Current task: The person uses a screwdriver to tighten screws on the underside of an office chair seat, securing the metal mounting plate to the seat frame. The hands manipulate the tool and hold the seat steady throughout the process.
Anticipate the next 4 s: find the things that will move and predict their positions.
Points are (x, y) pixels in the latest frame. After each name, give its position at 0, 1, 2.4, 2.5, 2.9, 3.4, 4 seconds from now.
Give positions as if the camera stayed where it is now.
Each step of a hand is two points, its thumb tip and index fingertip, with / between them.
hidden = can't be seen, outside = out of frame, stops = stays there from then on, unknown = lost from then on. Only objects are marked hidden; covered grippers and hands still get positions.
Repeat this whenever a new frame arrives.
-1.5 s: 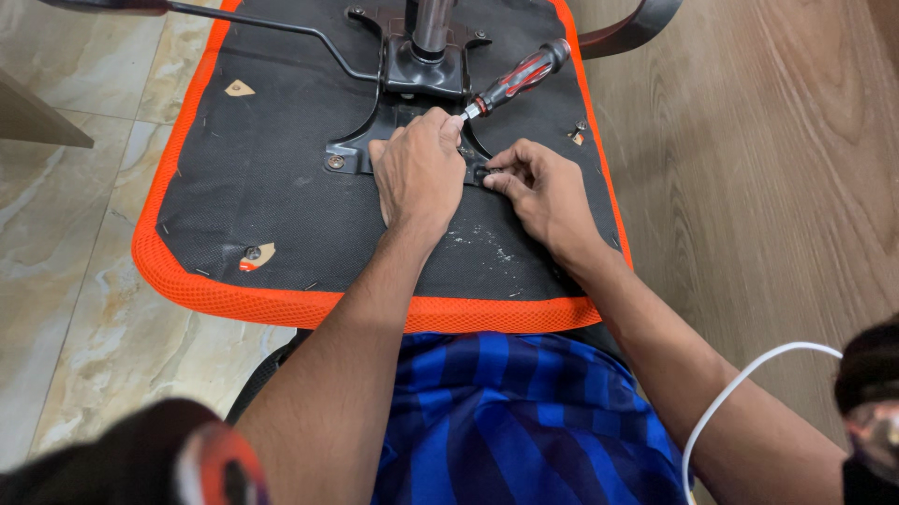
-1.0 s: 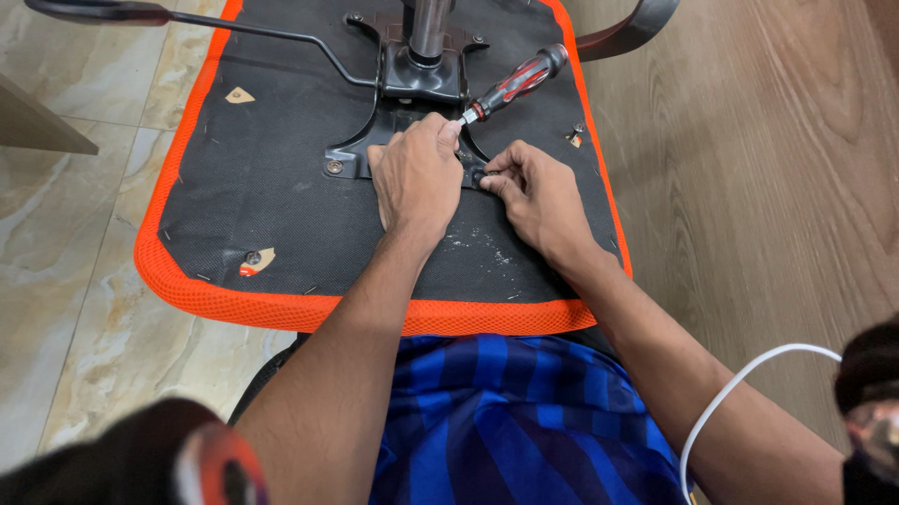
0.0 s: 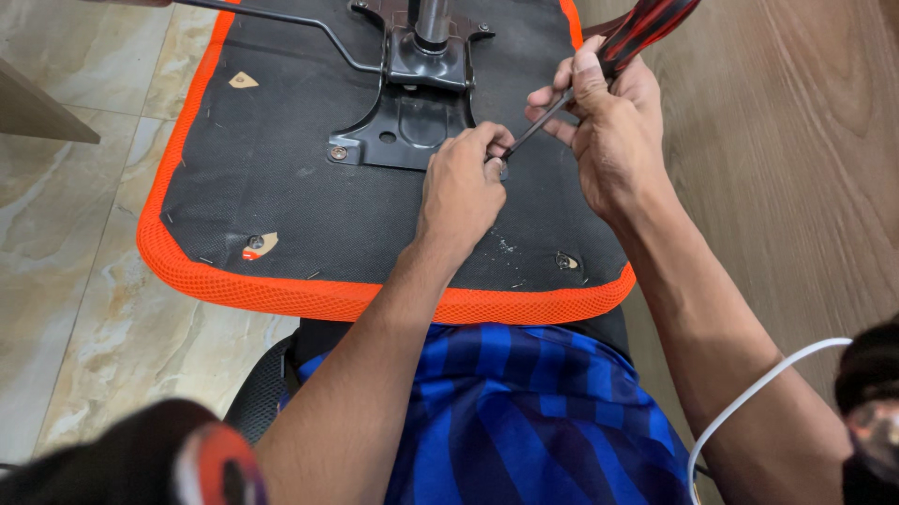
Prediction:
red and black screwdriver: (597, 70) (563, 61) (547, 65) (543, 66) (544, 68) (590, 60) (566, 59)
left hand: (498, 162)/(506, 144) (518, 149)/(520, 147) (519, 141)/(519, 148) (518, 140)/(520, 149) (523, 138)/(528, 128) (596, 82)/(584, 70) (589, 73)/(573, 92)
right hand: (587, 48)/(578, 62) (535, 67)/(543, 40) (542, 33)/(540, 6) (541, 64)/(542, 18) (531, 54)/(543, 20) (575, 43)/(577, 11) (579, 48)/(571, 15)

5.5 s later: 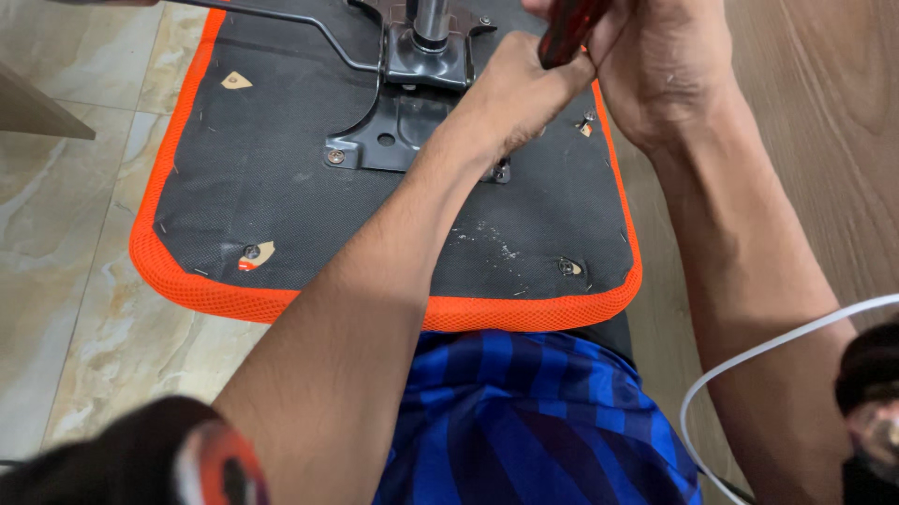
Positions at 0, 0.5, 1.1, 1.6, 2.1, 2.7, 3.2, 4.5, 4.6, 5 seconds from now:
red and black screwdriver: (556, 50) (584, 86) (554, 93) (553, 80) (578, 91) (583, 101) (603, 105) (580, 97) stops
left hand: (585, 66)/(561, 99) (542, 159)/(524, 139) (509, 178)/(508, 157) (510, 177)/(511, 158) (508, 175)/(507, 161) (509, 176)/(494, 154) (502, 160)/(484, 169) (484, 172)/(486, 148) (480, 168)/(485, 147) (476, 161)/(483, 140)

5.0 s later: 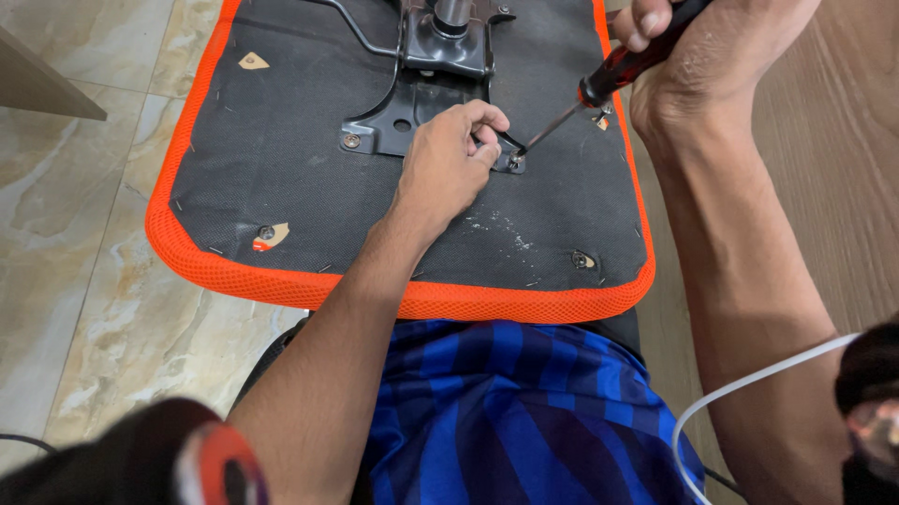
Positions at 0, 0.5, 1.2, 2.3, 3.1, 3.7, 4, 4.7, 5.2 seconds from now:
red and black screwdriver: (601, 84) (571, 83) (592, 86) (574, 73) (576, 65) (572, 62) (589, 62) (571, 63) (584, 62)
left hand: (494, 150)/(502, 128) (544, 128)/(550, 135) (531, 148)/(541, 141) (528, 148)/(532, 146) (532, 140)/(532, 147) (532, 141)/(535, 142) (532, 139)/(537, 148) (532, 146)/(535, 145) (534, 141)/(542, 140)
right hand: outside/(703, 4) outside outside/(705, 11) outside/(632, 5) unknown

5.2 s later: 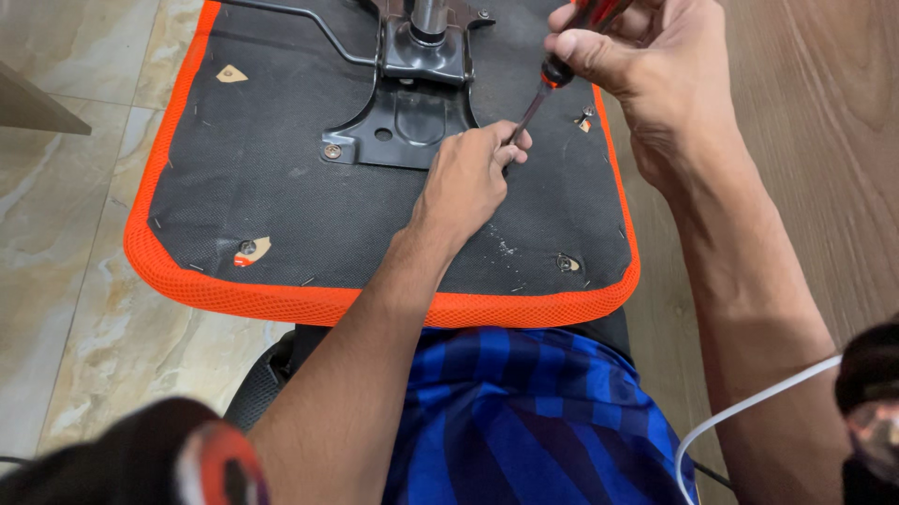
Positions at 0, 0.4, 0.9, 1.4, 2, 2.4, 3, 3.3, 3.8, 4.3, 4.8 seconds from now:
red and black screwdriver: (559, 66) (559, 63) (557, 67) (563, 68) (562, 74) (576, 81) (551, 73) (543, 76) (551, 73) (543, 64) (540, 58)
right hand: (560, 43)/(580, 7) (570, 31)/(567, 7) (561, 38)/(560, 11) (559, 44)/(565, 22) (556, 53)/(566, 17) (538, 42)/(576, 44) (520, 46)/(553, 45) (538, 61)/(543, 24) (544, 59)/(552, 25) (562, 53)/(563, 25) (542, 71)/(539, 39)

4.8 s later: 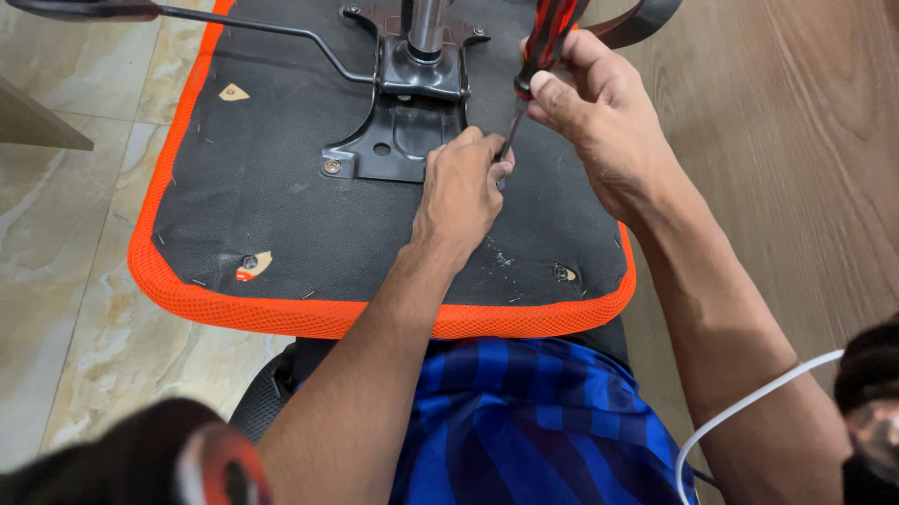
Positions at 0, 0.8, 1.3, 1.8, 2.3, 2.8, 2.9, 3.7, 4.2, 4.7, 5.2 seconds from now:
red and black screwdriver: (532, 74) (554, 81) (535, 85) (557, 84) (535, 85) (547, 83) (546, 87) (547, 84) (544, 87) (553, 88) (534, 94)
right hand: (535, 87)/(531, 57) (517, 97)/(529, 75) (506, 100)/(538, 76) (530, 95)/(534, 62) (544, 95)/(537, 62) (540, 104)/(534, 64) (532, 103)/(532, 62) (513, 98)/(537, 67) (523, 100)/(543, 65) (513, 95)/(543, 74) (498, 108)/(529, 71)

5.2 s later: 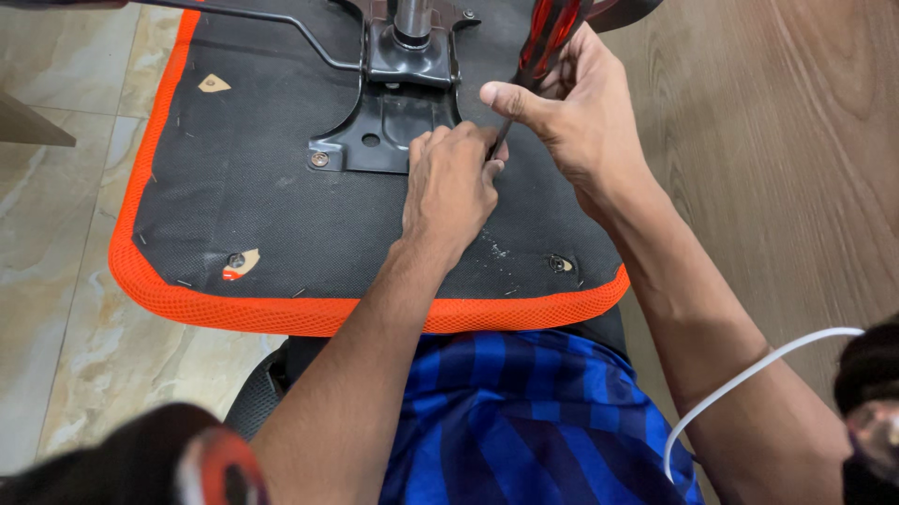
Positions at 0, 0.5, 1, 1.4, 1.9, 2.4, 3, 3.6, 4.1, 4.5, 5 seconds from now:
red and black screwdriver: (525, 80) (534, 76) (534, 78) (546, 76) (557, 79) (541, 79) (528, 79) (523, 77) (556, 59) (541, 60) (531, 71)
left hand: (495, 165)/(500, 158) (488, 170)/(501, 154) (487, 163)/(500, 158) (500, 156)/(505, 157) (504, 148)/(510, 138) (507, 147)/(510, 142) (501, 144)/(506, 150) (506, 146)/(507, 144) (560, 81)/(551, 48) (543, 72)/(557, 66) (546, 90)/(535, 76)
right hand: (488, 95)/(520, 56) (511, 94)/(521, 61) (530, 91)/(520, 41) (515, 87)/(534, 54) (522, 67)/(556, 64) (521, 67)/(564, 41) (519, 57)/(554, 31) (522, 49)/(576, 15) (543, 37)/(554, 14) (559, 17)/outside (538, 27)/outside

